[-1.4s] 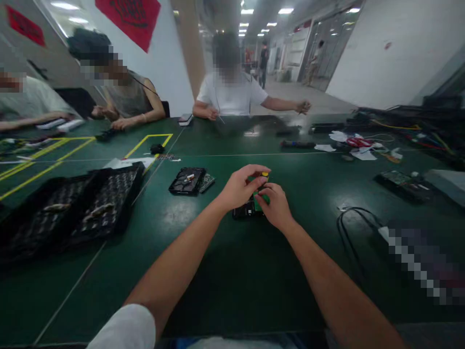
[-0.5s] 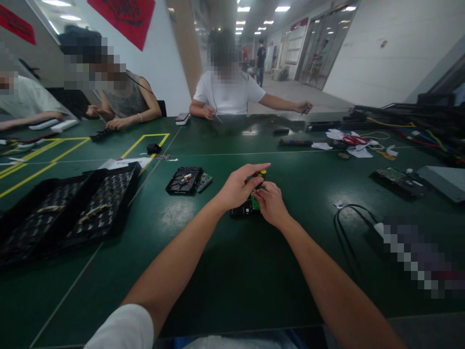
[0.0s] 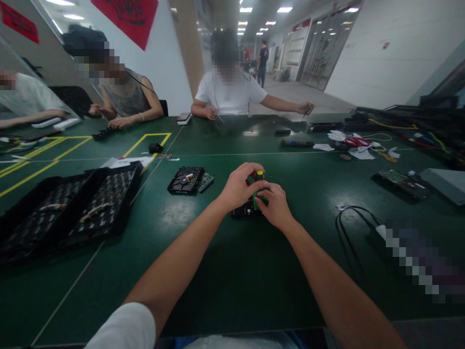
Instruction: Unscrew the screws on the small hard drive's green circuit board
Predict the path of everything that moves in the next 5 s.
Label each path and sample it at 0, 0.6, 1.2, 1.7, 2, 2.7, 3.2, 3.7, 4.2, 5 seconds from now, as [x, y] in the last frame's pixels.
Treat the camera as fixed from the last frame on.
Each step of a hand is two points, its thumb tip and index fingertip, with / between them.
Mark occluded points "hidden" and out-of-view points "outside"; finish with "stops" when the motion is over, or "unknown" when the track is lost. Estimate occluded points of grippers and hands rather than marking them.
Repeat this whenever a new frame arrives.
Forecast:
left hand: [265, 181]/[264, 173] [266, 179]/[268, 171] [264, 178]/[267, 168] [261, 175]/[269, 164] [264, 179]/[262, 169] [260, 175]/[269, 162] [264, 176]/[269, 165] [265, 176]/[268, 172] [263, 170]/[270, 170] [265, 170]/[260, 171]
right hand: [258, 197]/[257, 196] [258, 197]/[256, 198] [258, 197]/[257, 198] [258, 197]/[257, 198] [266, 197]/[259, 194] [270, 192]/[267, 188] [274, 190]/[272, 188] [275, 188]/[272, 188] [276, 191]/[272, 188] [275, 192]/[271, 191]

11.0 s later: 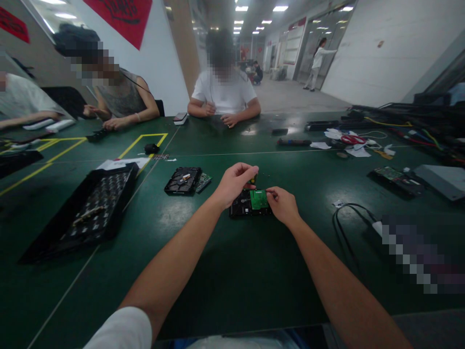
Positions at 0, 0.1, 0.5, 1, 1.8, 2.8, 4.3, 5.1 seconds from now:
left hand: [258, 167]/[256, 172] [259, 168]/[255, 171] [254, 165]/[261, 170] [258, 168]/[255, 171] [257, 167]/[256, 170] [263, 171]/[255, 169] [262, 173]/[256, 172] [264, 175]/[257, 172]

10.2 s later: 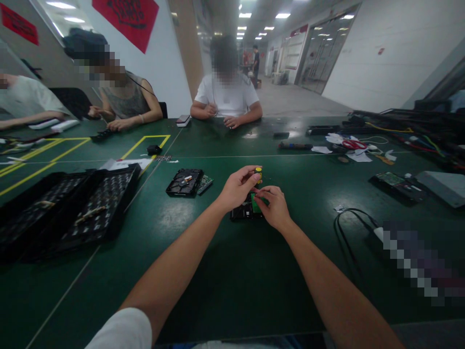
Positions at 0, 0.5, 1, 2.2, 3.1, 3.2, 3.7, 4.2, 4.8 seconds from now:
left hand: [261, 175]/[263, 168] [260, 175]/[263, 169] [258, 175]/[264, 164] [262, 181]/[265, 170] [264, 183]/[254, 174] [264, 182]/[257, 173] [262, 178]/[260, 173] stops

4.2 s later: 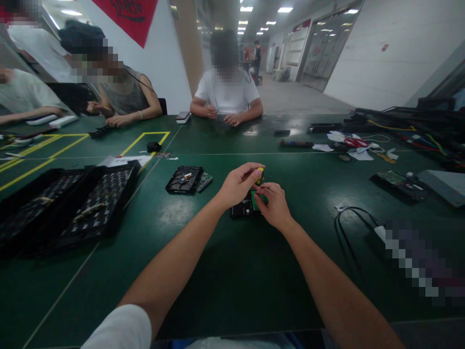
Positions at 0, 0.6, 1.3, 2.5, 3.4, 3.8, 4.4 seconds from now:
yellow and black screwdriver: [259, 179] [258, 180] [248, 173] [247, 174] [249, 173] [271, 179] [294, 183]
left hand: [261, 173]/[265, 169] [263, 177]/[262, 169] [254, 167]/[248, 162] [253, 168]/[248, 162] [255, 168]/[250, 162] [272, 181]/[272, 169] [263, 173]/[264, 171]
right hand: [258, 195]/[256, 195] [261, 198]/[257, 196] [256, 197]/[256, 198] [257, 196]/[256, 198] [266, 186]/[264, 185] [273, 185]/[272, 174] [292, 180]/[293, 179]

